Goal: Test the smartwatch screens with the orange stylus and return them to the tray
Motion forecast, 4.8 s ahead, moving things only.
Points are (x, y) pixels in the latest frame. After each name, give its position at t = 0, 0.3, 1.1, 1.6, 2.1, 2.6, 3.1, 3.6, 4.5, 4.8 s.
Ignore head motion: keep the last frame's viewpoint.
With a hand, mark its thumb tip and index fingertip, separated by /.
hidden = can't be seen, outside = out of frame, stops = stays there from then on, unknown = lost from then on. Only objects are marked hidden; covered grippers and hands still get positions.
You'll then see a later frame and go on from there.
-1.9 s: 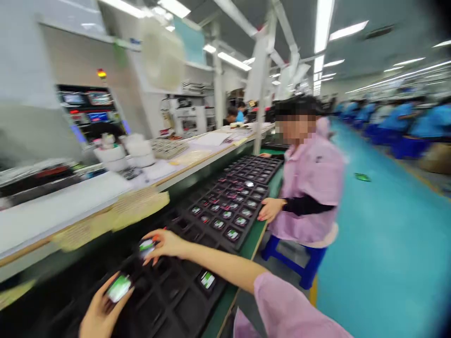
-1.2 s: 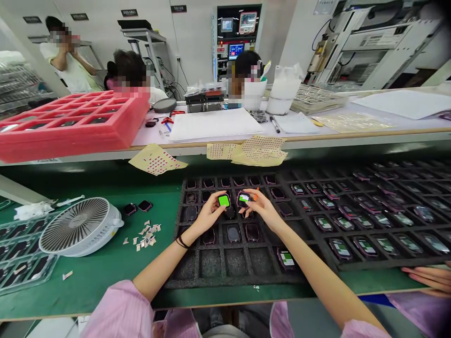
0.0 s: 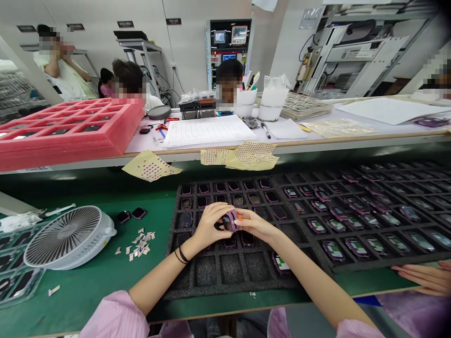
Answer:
orange stylus: (240, 217) (239, 215) (251, 206) (262, 208) stops
left hand: (229, 228)/(234, 210) (230, 229)/(236, 211) (228, 224)/(226, 204) stops
right hand: (234, 223)/(223, 214) (233, 226)/(224, 213) (249, 199)/(242, 210) (261, 199)/(250, 212) (259, 205)/(248, 218) (258, 204)/(246, 216) (255, 207)/(244, 218) (260, 202)/(248, 215) (257, 204)/(245, 218) (259, 203)/(249, 214)

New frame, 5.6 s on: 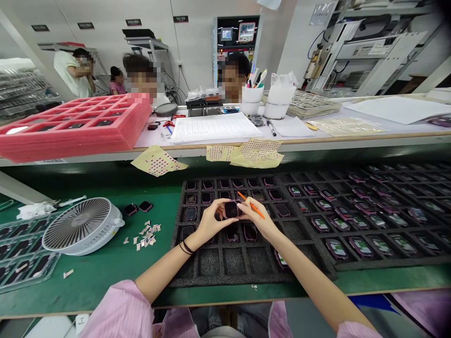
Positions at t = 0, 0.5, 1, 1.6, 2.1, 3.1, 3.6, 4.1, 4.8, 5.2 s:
orange stylus: (252, 206) (256, 203) (263, 198) (312, 226) (311, 225) (256, 195) (258, 196) stops
purple smartwatch: (228, 210) (220, 198) (222, 198) (273, 229) hidden hidden hidden hidden hidden hidden
purple smartwatch: (233, 209) (241, 202) (247, 198) hidden hidden hidden hidden hidden hidden hidden
purple smartwatch: (280, 259) (280, 259) (280, 259) (280, 259) (285, 257) (231, 200) stops
left hand: (237, 220)/(229, 202) (227, 205)/(219, 191) (225, 203)/(219, 188) (275, 226)/(275, 223) (286, 269)/(283, 250) (236, 204)/(233, 191) (235, 203)/(236, 198) (233, 201)/(235, 196) (237, 211)/(236, 193) (237, 210)/(232, 194)
right hand: (240, 207)/(251, 211) (243, 205)/(255, 209) (249, 201)/(266, 208) (294, 222)/(309, 233) (295, 222)/(303, 234) (259, 184)/(244, 188) (262, 185)/(247, 191) stops

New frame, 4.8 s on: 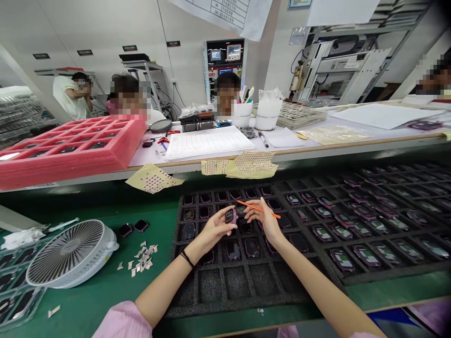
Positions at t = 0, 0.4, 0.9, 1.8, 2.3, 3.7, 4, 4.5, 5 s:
orange stylus: (258, 208) (259, 210) (259, 210) (258, 209) (258, 210) (258, 209) (258, 209) (258, 209) (254, 217)
left hand: (237, 227)/(234, 207) (237, 226)/(231, 208) (232, 219)/(231, 209) (230, 215)/(231, 215) (236, 223)/(232, 210) (228, 215)/(233, 213) (233, 220)/(232, 209) (235, 224)/(230, 207) (228, 220)/(228, 210)
right hand: (261, 198)/(247, 205) (261, 198)/(247, 205) (261, 198)/(247, 205) (261, 198)/(247, 205) (261, 198)/(246, 206) (260, 198)/(247, 206) (260, 199)/(247, 206) (260, 199)/(246, 205) (256, 205)/(246, 219)

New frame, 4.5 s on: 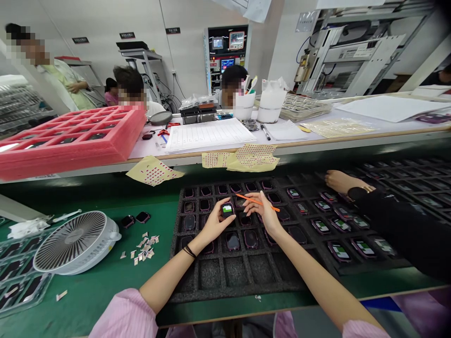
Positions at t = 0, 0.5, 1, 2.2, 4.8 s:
orange stylus: (258, 202) (254, 209) (255, 211) (261, 204) (155, 230)
purple smartwatch: (227, 209) (222, 211) (222, 210) (224, 216) (179, 278)
left hand: (235, 216)/(230, 199) (228, 212)/(227, 203) (229, 211)/(227, 200) (229, 227)/(225, 208) unknown
right hand: (260, 192)/(246, 197) (256, 197)/(246, 211) (257, 198)/(245, 212) (263, 192)/(251, 204) outside

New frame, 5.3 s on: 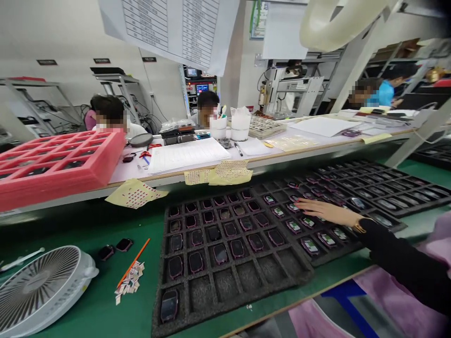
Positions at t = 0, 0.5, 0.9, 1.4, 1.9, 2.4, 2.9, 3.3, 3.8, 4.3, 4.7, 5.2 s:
stack of purple smartwatches: hidden (174, 221) (173, 212) (185, 205) (197, 201) (208, 201) (214, 196) (221, 196) (218, 195) (199, 213) (221, 235) (215, 228)

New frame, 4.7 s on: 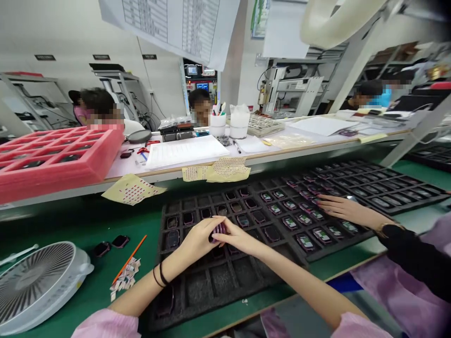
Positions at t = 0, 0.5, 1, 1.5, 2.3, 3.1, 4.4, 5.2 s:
stack of purple smartwatches: (218, 231) (212, 225) (211, 223) (211, 223) (201, 215) (200, 214) (215, 237) (211, 236)
left hand: (219, 237)/(226, 219) (213, 227)/(217, 213) (215, 228)/(215, 213) (213, 230)/(214, 213) (208, 217)/(202, 208) (207, 215)/(201, 208) (212, 242)/(220, 218) (135, 268)/(135, 271)
right hand: (214, 234)/(211, 217) (209, 221)/(207, 217) (213, 218)/(209, 217) (213, 218)/(209, 217) (215, 215)/(210, 214) (214, 220)/(210, 219) (204, 240)/(202, 222) (209, 227)/(200, 227)

